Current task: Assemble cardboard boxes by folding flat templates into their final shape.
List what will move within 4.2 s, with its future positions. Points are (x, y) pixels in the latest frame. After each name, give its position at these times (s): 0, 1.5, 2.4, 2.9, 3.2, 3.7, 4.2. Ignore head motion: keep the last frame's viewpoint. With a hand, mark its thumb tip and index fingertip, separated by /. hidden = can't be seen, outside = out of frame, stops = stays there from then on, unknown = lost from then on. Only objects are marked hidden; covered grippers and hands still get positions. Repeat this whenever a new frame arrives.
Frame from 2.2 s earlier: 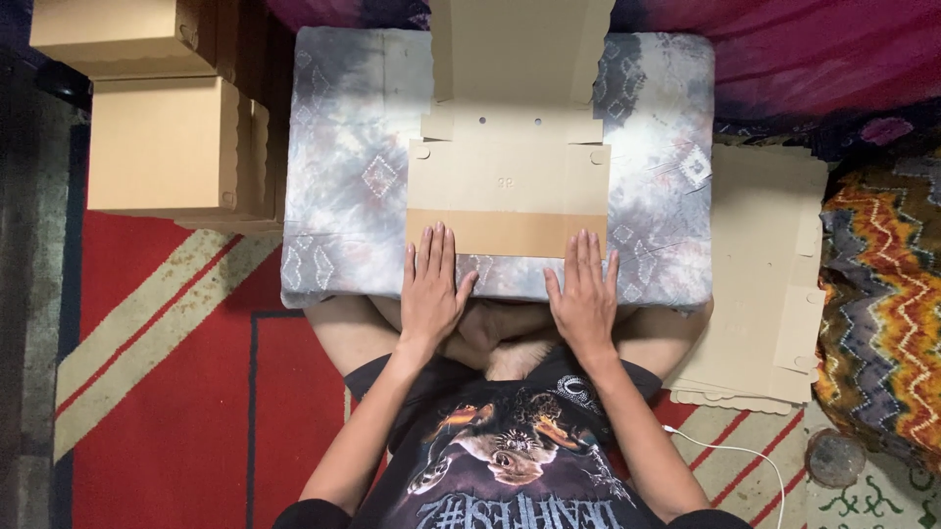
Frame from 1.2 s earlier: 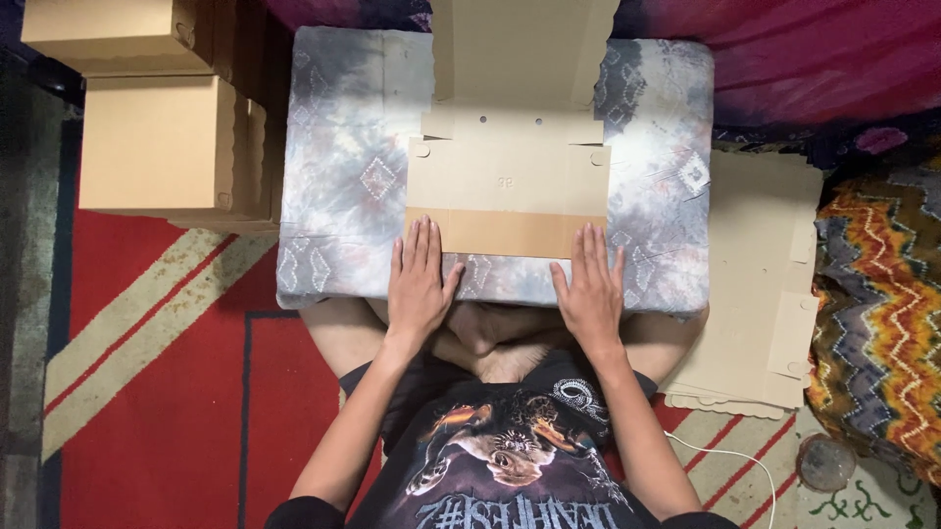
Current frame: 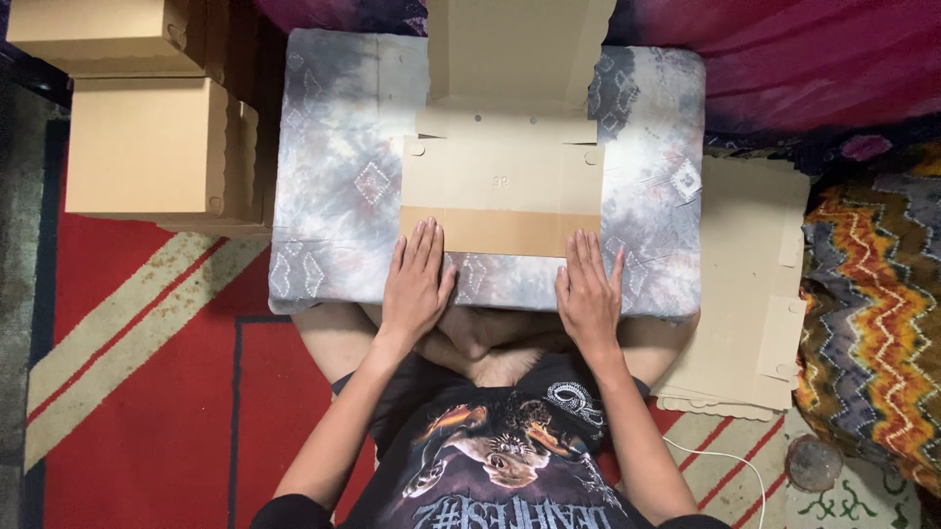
left hand: (452, 267)/(435, 226) (452, 291)/(432, 251) (463, 275)/(445, 233) (490, 295)/(484, 254) (484, 298)/(483, 260) (457, 293)/(443, 257) (473, 296)/(469, 259)
right hand: (563, 271)/(572, 237) (530, 295)/(554, 259) (541, 274)/(560, 240) (503, 295)/(511, 262) (511, 294)/(516, 264) (546, 291)/(563, 264) (520, 292)/(530, 265)

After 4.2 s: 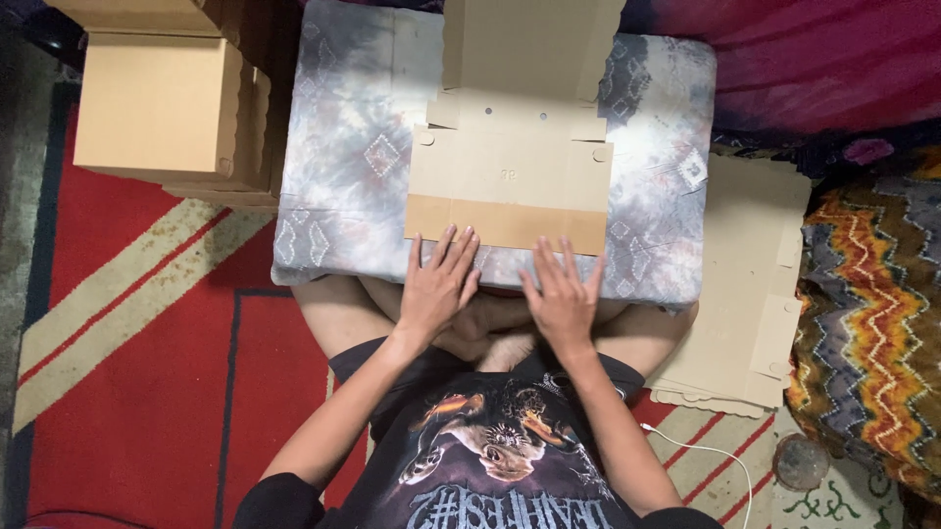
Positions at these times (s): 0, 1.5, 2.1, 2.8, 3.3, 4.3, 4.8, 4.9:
left hand: (476, 272)/(474, 235) (476, 275)/(465, 238) (470, 268)/(468, 238) (483, 264)/(480, 237) (429, 259)/(425, 233) (445, 263)/(439, 234) (438, 256)/(431, 230) (426, 253)/(420, 225)
right hand: (523, 272)/(534, 245) (522, 275)/(525, 246) (547, 271)/(549, 245) (511, 269)/(510, 243) (580, 271)/(586, 248) (564, 263)/(574, 247) (556, 267)/(560, 252) (571, 265)/(577, 251)

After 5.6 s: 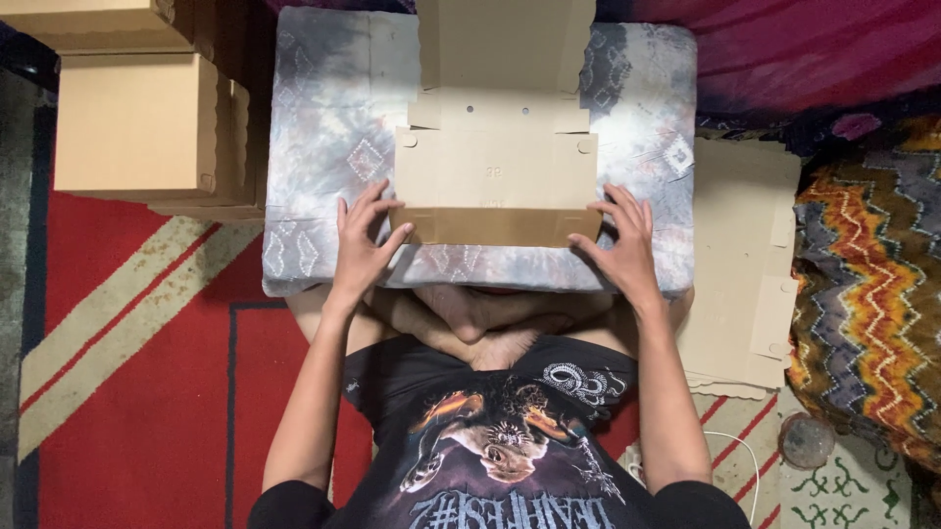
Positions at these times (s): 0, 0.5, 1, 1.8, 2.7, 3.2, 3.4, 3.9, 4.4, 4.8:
flat cardboard box template: (497, 122) (496, 145) (497, 146) (495, 146) (497, 149) (496, 151) (495, 151) (497, 152) stops
left hand: (410, 228)/(401, 207) (392, 289)/(400, 275) (400, 285)/(394, 277) (415, 257)/(390, 236) (401, 239)/(394, 244) (445, 265)/(427, 251) (468, 299)/(455, 274) (442, 298)/(446, 262) (428, 290)/(442, 265) (432, 288)/(438, 272)
right hand: (573, 236)/(592, 208) (595, 285)/(587, 271) (598, 283)/(612, 263) (574, 265)/(602, 242) (585, 245)/(601, 247) (541, 267)/(569, 249) (514, 300)/(540, 273) (536, 304)/(545, 259) (553, 297)/(545, 276) (553, 291)/(549, 270)

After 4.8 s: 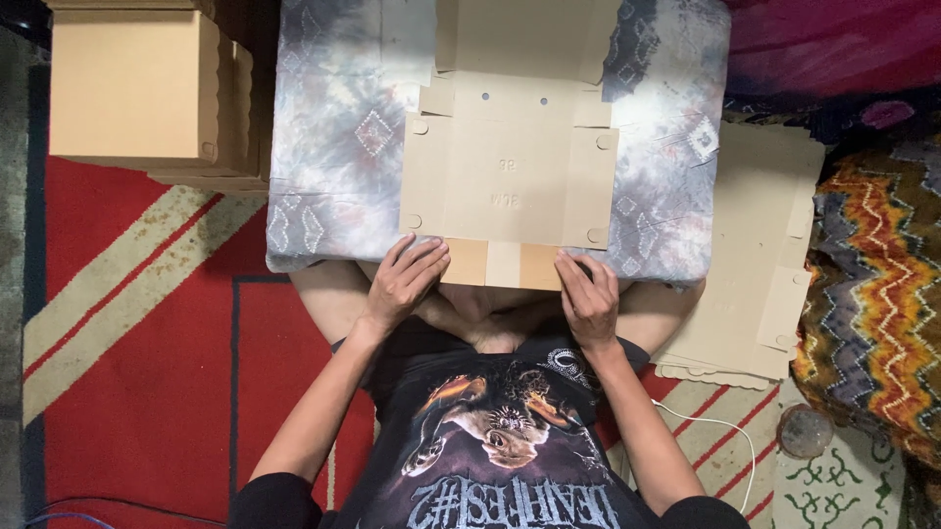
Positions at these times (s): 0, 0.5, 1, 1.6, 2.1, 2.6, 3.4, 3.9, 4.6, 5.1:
flat cardboard box template: (512, 137) (513, 126) (513, 125) (511, 115) (511, 119) (512, 116) stops
left hand: (439, 270)/(446, 254) (449, 267)/(449, 242) (447, 269)/(447, 250) (457, 267)/(453, 224) (444, 267)/(446, 245) (436, 273)/(447, 258) (462, 266)/(449, 235) (455, 261)/(444, 256) (460, 262)/(445, 244) (464, 266)/(451, 225)
right hand: (563, 277)/(560, 255) (560, 278)/(556, 253) (557, 275)/(564, 261) (546, 276)/(562, 230) (554, 272)/(563, 260) (553, 272)/(564, 265) (544, 273)/(564, 236) (552, 270)/(562, 259) (548, 273)/(565, 237) (546, 272)/(562, 225)

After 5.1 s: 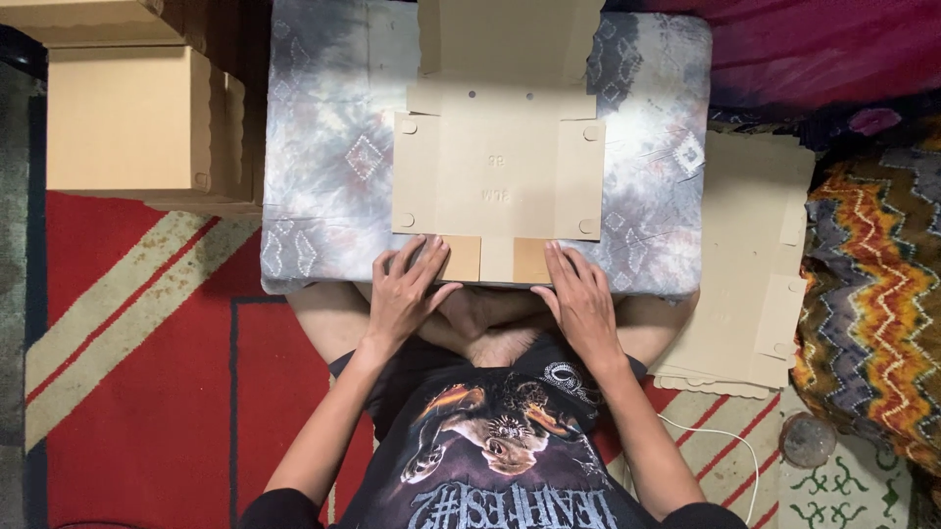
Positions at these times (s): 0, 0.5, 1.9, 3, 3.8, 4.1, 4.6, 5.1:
left hand: (456, 285)/(442, 245) (442, 283)/(437, 270) (457, 282)/(441, 252) (464, 282)/(444, 250) (462, 272)/(437, 256) (454, 269)/(434, 254) (434, 213)/(377, 178) (472, 219)/(442, 176)
right hand: (538, 289)/(551, 243) (552, 287)/(555, 276) (538, 286)/(553, 263) (528, 274)/(552, 250) (538, 275)/(554, 262) (546, 270)/(564, 260) (563, 223)/(610, 192) (522, 225)/(556, 187)

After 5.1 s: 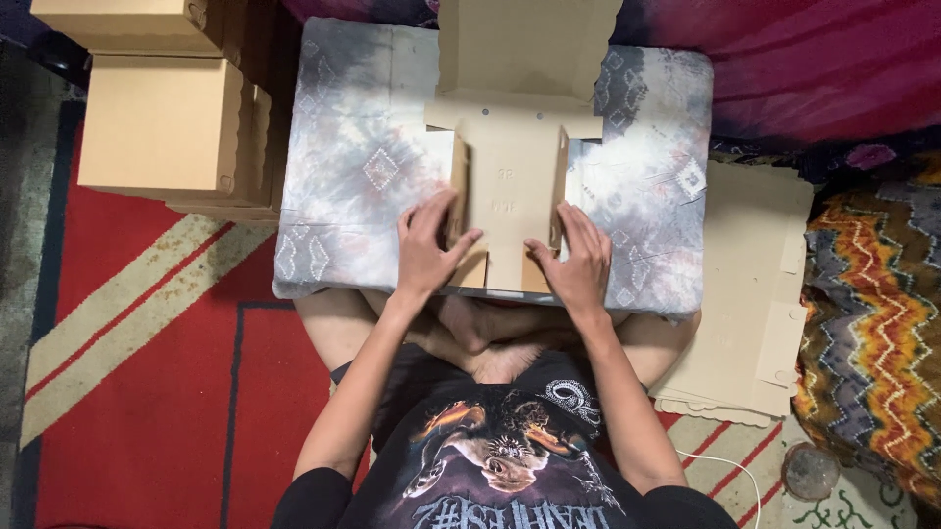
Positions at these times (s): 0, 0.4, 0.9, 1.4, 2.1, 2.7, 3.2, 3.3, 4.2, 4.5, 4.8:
left hand: (479, 234)/(453, 191) (448, 211)/(463, 175) (461, 208)/(456, 135) (446, 248)/(457, 139) (455, 213)/(458, 149) (450, 246)/(459, 135) (453, 242)/(458, 147) (456, 231)/(461, 145) (462, 140)/(454, 138) (461, 158)/(457, 142) (458, 180)/(458, 152)
right hand: (527, 242)/(561, 207) (545, 222)/(552, 198) (542, 225)/(558, 142) (551, 250)/(557, 154) (557, 202)/(565, 154) (553, 245)/(559, 149) (553, 244)/(563, 159) (553, 231)/(566, 156) (566, 150)/(577, 135) (561, 164)/(579, 134) (557, 189)/(568, 165)

